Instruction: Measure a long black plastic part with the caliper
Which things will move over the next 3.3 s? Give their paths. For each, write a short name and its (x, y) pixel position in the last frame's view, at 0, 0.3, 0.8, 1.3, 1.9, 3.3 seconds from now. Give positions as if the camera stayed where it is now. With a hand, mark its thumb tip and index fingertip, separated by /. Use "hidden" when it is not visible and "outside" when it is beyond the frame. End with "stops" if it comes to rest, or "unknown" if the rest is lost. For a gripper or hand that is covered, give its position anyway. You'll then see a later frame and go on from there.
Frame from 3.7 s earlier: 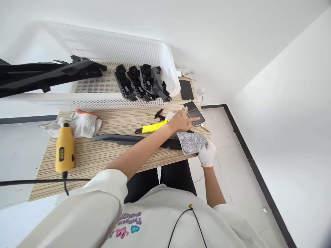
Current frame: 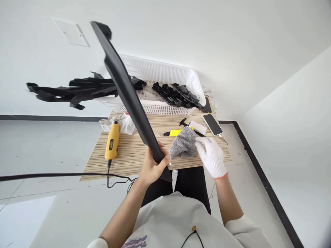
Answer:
long black plastic part: (133, 103) (139, 116) (152, 106) (269, 115) (269, 124) (156, 96)
left hand: (170, 154)/(163, 147) (169, 155)/(164, 147) (183, 156)/(178, 151) (212, 133)/(217, 126) (202, 132)/(199, 122) (187, 159)/(183, 151)
right hand: (197, 143)/(194, 139) (210, 135)/(213, 130) (183, 172)/(181, 153) (225, 162)/(227, 155) (229, 168)/(231, 160) (195, 157)/(190, 147)

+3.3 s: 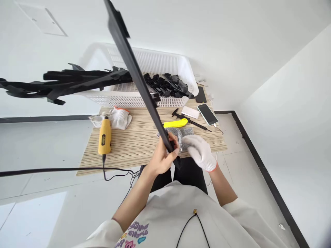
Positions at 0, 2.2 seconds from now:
long black plastic part: (142, 86) (139, 128)
black caliper: (190, 121) (160, 120)
left hand: (179, 149)/(175, 141) (149, 148)/(156, 147)
right hand: (188, 147)/(183, 138) (167, 136)/(163, 122)

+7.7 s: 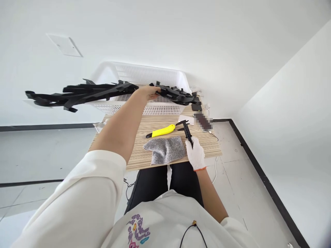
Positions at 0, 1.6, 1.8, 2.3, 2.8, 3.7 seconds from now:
long black plastic part: (168, 90) (185, 84) (185, 84) (185, 84) (176, 79) (181, 59)
left hand: (162, 88)/(160, 91) (161, 69)/(165, 67) (205, 127)/(212, 125) (202, 127)/(206, 120) (180, 70)/(182, 72) (180, 64)/(180, 60)

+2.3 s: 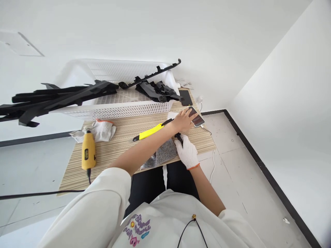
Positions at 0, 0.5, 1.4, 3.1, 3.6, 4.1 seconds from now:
long black plastic part: (151, 75) (154, 72) (158, 46) hidden (136, 99) (140, 91)
left hand: (193, 123)/(197, 114) (158, 60)/(162, 63) (157, 53)/(158, 49) unknown

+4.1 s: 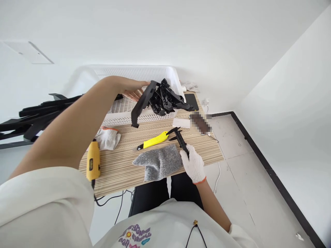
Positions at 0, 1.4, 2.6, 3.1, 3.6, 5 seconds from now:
long black plastic part: hidden (71, 107) hidden (95, 162) (47, 146) (233, 124)
black caliper: (181, 141) (180, 141) (172, 149) stops
left hand: (151, 83)/(146, 98) (54, 121)/(23, 121) unknown
right hand: (182, 151)/(184, 147) (183, 150)/(185, 145) (180, 135)/(180, 125) (158, 188)/(158, 156) (148, 203)/(148, 201) (186, 167)/(187, 167)

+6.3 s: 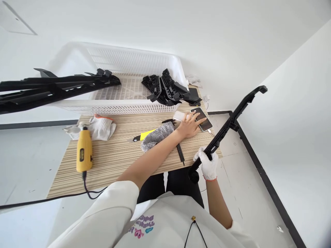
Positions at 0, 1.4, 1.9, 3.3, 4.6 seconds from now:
long black plastic part: (228, 126) (224, 123) (223, 122) stops
left hand: (199, 127)/(204, 120) (201, 128)/(203, 119) (203, 128)/(205, 120) (197, 113)/(201, 110) (196, 115)/(201, 110)

